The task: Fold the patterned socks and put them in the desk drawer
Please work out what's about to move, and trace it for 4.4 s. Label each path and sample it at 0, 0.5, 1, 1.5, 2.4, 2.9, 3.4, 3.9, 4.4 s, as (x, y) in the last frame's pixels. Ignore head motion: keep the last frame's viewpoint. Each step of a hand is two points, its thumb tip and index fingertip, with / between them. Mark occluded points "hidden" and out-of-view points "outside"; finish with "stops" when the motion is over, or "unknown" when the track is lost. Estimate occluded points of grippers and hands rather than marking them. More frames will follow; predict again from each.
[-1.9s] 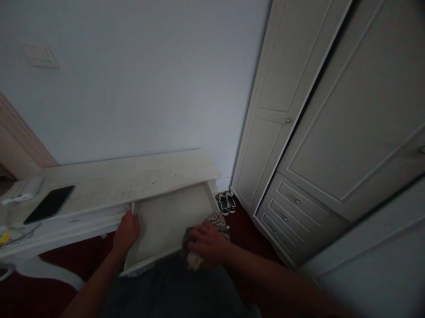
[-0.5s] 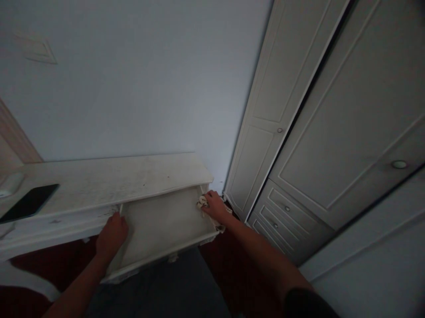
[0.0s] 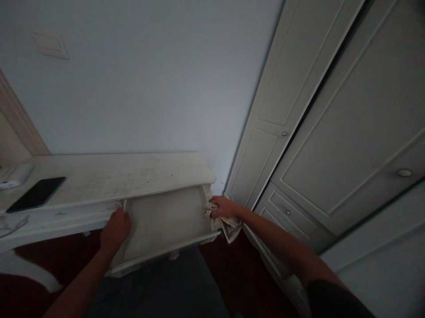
beige and brown patterned cloth bundle: (222, 220) (194, 244) (153, 264) (182, 253) (188, 250) (177, 254) (207, 242) (141, 268) (189, 250)
right hand: (212, 215)/(212, 211) (176, 260)/(176, 239) (143, 278)/(139, 252) (167, 266)/(168, 241) (169, 262)/(175, 239) (165, 259)/(163, 243) (198, 246)/(194, 235) (123, 272)/(123, 257) (181, 253)/(176, 238)

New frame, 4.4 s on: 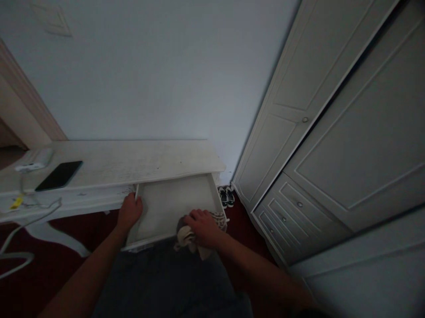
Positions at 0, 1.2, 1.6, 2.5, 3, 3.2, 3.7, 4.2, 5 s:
beige and brown patterned cloth bundle: (198, 234) (175, 241) (171, 239) (161, 242) (210, 228) (218, 227) (217, 227) (236, 233) (196, 235)
left hand: (139, 196)/(140, 196) (142, 215)/(147, 202) (139, 203)/(135, 186) (139, 201)/(138, 200) stops
right hand: (190, 235)/(186, 222) (162, 243)/(159, 230) (164, 243)/(157, 230) (147, 247)/(146, 233) (201, 233)/(200, 220) (212, 227)/(209, 221) (208, 231)/(205, 231) (219, 239)/(220, 241) (185, 238)/(187, 233)

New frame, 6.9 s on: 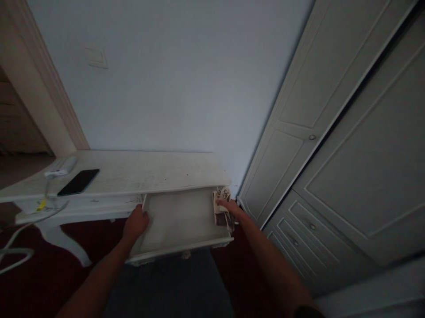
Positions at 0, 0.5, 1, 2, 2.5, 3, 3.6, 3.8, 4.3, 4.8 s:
beige and brown patterned cloth bundle: (222, 208) (221, 205) (244, 240) (183, 257) (220, 252) (212, 264) (207, 268) (207, 268) (207, 268) (231, 260)
right hand: (217, 201)/(217, 200) (215, 198)/(217, 196) (232, 229)/(235, 224) (170, 256)/(166, 249) (213, 247)/(211, 248) (200, 260)/(203, 262) (193, 262)/(195, 262) (191, 264)/(195, 263) (192, 263)/(195, 263) (223, 253)/(220, 252)

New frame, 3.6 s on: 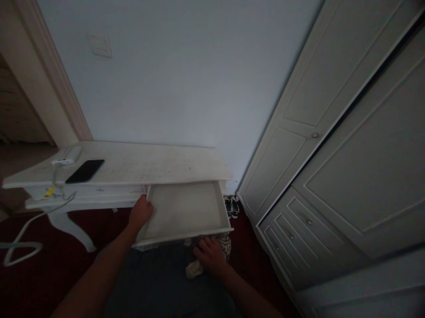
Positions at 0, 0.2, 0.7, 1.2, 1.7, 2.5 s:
beige and brown patterned cloth bundle: (207, 256) (207, 256) (208, 256) (231, 250) (208, 240) (163, 266)
right hand: (194, 251)/(196, 251) (192, 252)/(196, 252) (193, 252)/(196, 251) (223, 243)/(220, 242) (203, 239)/(205, 229) (141, 273)/(146, 271)

